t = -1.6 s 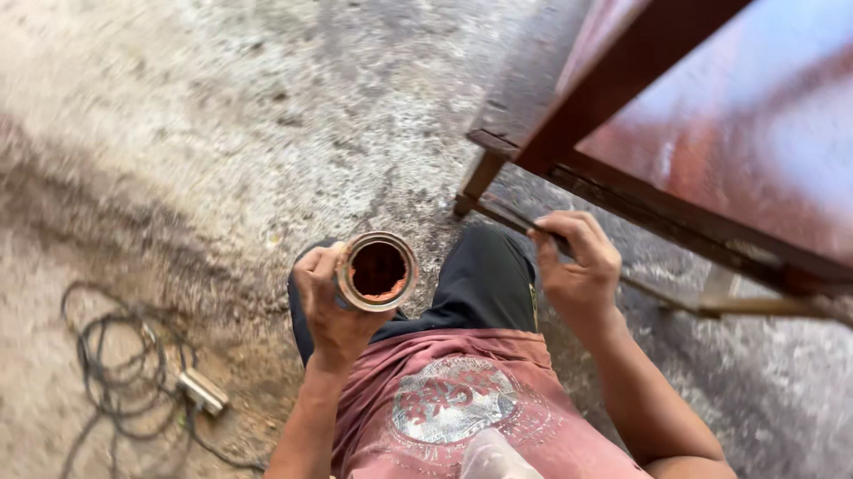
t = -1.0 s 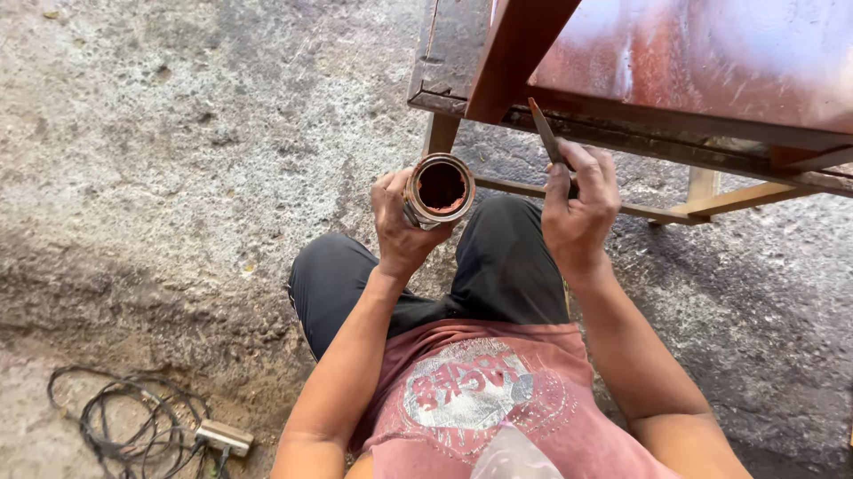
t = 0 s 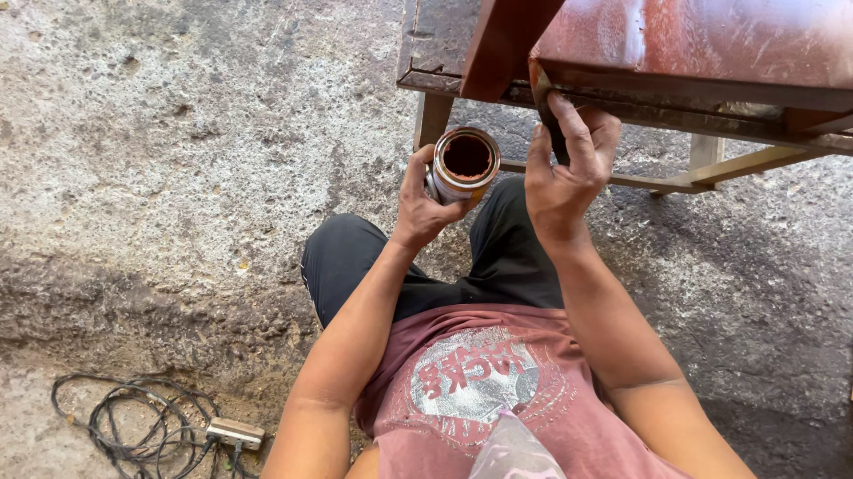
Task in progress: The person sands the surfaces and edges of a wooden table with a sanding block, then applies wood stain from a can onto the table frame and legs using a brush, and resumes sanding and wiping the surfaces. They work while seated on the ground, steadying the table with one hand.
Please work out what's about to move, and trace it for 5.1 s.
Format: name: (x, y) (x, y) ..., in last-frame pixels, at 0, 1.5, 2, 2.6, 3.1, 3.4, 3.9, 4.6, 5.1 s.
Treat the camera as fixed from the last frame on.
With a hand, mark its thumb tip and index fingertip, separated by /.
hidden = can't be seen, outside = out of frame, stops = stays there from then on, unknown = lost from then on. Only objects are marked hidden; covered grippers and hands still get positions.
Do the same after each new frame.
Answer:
small metal can of wood stain: (462, 165) (460, 154) (462, 155) (465, 155) (469, 156) (466, 156) (465, 154) (509, 220) outside
narrow metal applicator blade: (546, 104) (563, 83) (562, 92) (566, 85) (570, 79) (572, 80) (565, 55) (587, 213) outside
left hand: (473, 199)/(441, 148) (472, 189)/(438, 140) (475, 190)/(440, 139) (476, 190)/(442, 140) (479, 192)/(448, 141) (477, 189)/(443, 137) (476, 189)/(442, 137) (511, 263)/(466, 179) outside/(580, 327)
right hand: (539, 129)/(553, 99) (588, 101)/(576, 82) (587, 109)/(574, 83) (591, 122)/(580, 87) (595, 126)/(588, 86) (592, 112)/(585, 79) (595, 71)/(584, 48) (648, 258)/(617, 223) outside

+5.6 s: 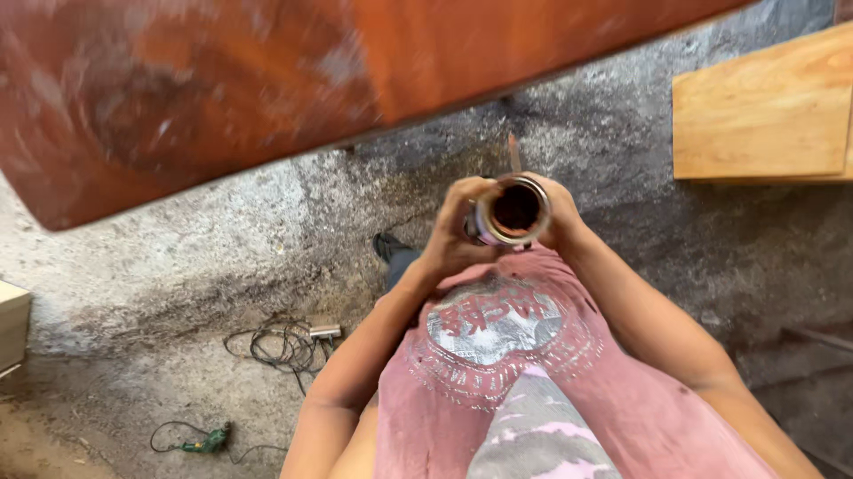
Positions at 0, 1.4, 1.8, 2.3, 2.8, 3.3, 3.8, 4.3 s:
small metal can of wood stain: (510, 212) outside outside outside outside outside outside hidden
narrow metal applicator blade: (514, 160) outside outside outside outside outside outside hidden
left hand: (508, 249)/(490, 186) outside outside outside outside outside outside outside
right hand: (526, 181)/(515, 184) outside outside outside outside outside outside outside

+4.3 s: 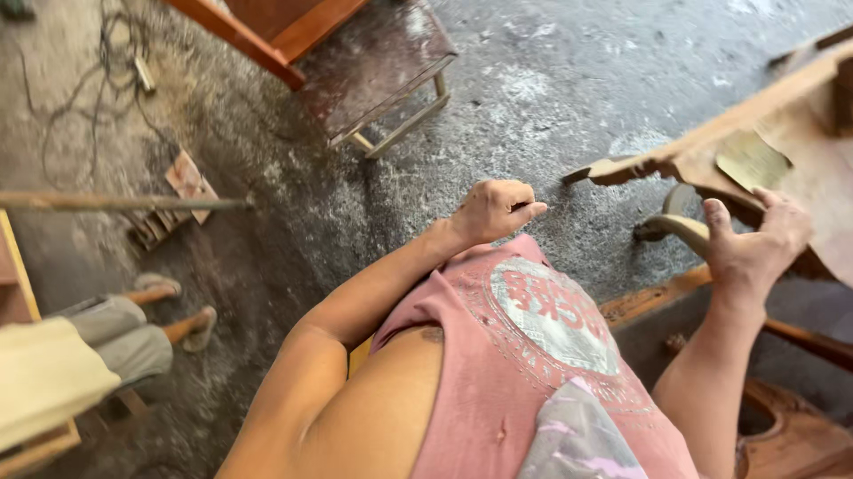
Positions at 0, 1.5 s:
folded piece of tan sandpaper: (753, 161) (395, 166)
left hand: (540, 210)/(522, 210) (394, 181)/(375, 164)
right hand: (713, 216)/(758, 203) (391, 170)/(399, 163)

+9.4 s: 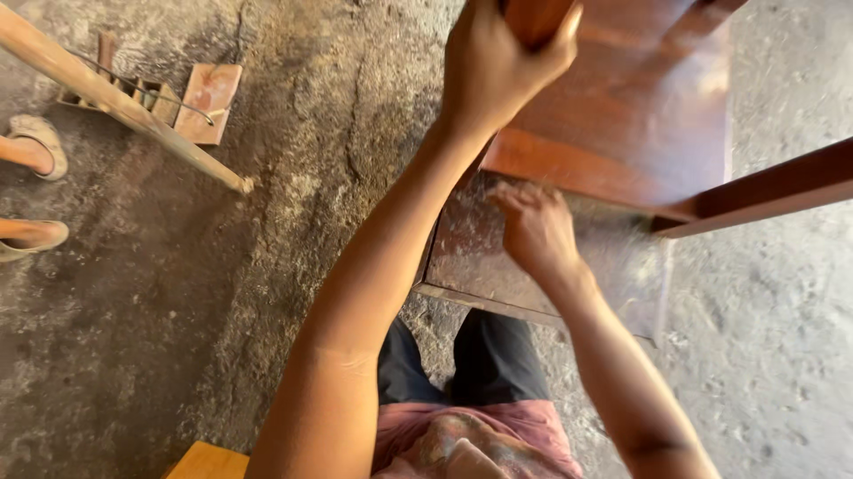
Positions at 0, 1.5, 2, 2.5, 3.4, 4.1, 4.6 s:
right hand: (520, 211)/(497, 191) outside outside outside unknown

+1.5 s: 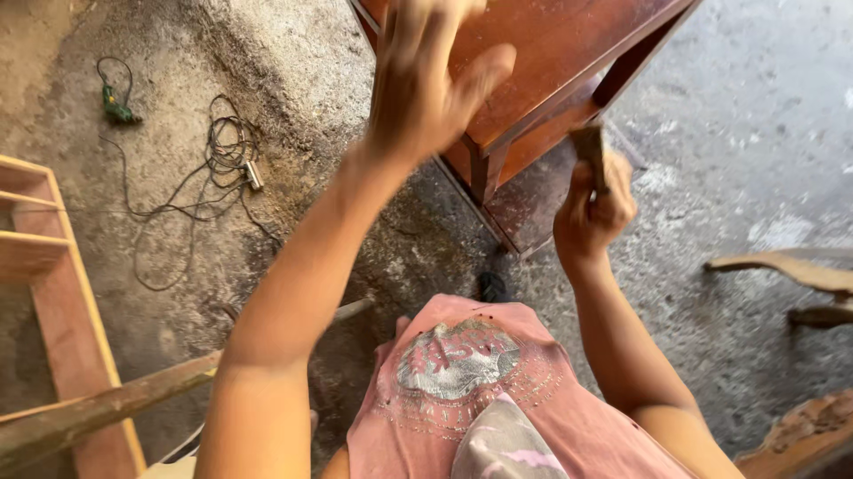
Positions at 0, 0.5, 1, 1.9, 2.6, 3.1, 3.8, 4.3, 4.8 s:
folded piece of tan sandpaper: (589, 153) (478, 175) (432, 217) (578, 166) (428, 205) (386, 206) (394, 207) (492, 199) (501, 197)
right hand: (579, 165)/(579, 157) (488, 184)/(492, 157) (460, 220)/(446, 203) (572, 173)/(581, 156) (427, 224)/(427, 206) (387, 202)/(397, 185) (399, 204)/(415, 200) (487, 206)/(500, 195) (485, 201)/(500, 197)

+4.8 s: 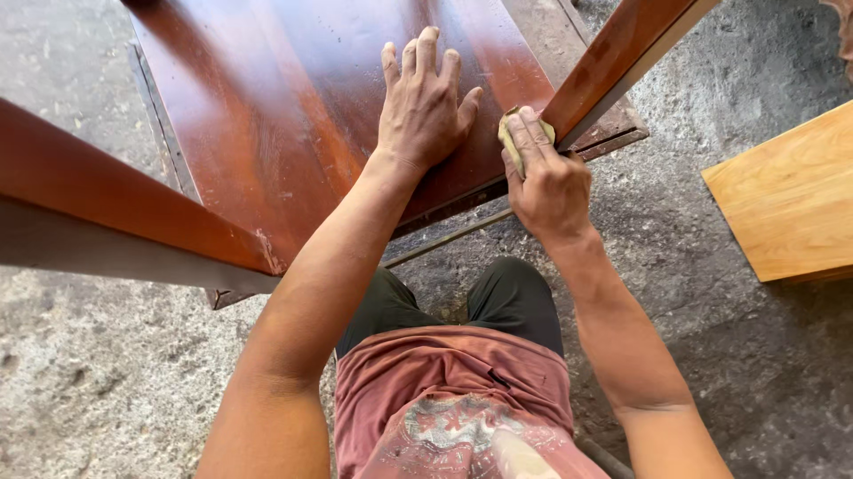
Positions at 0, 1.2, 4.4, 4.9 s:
folded piece of tan sandpaper: (522, 133) (540, 130) (547, 179) (527, 186)
right hand: (516, 168)/(521, 134) (529, 158)/(530, 131) (532, 181)/(562, 148) (528, 199)/(544, 165)

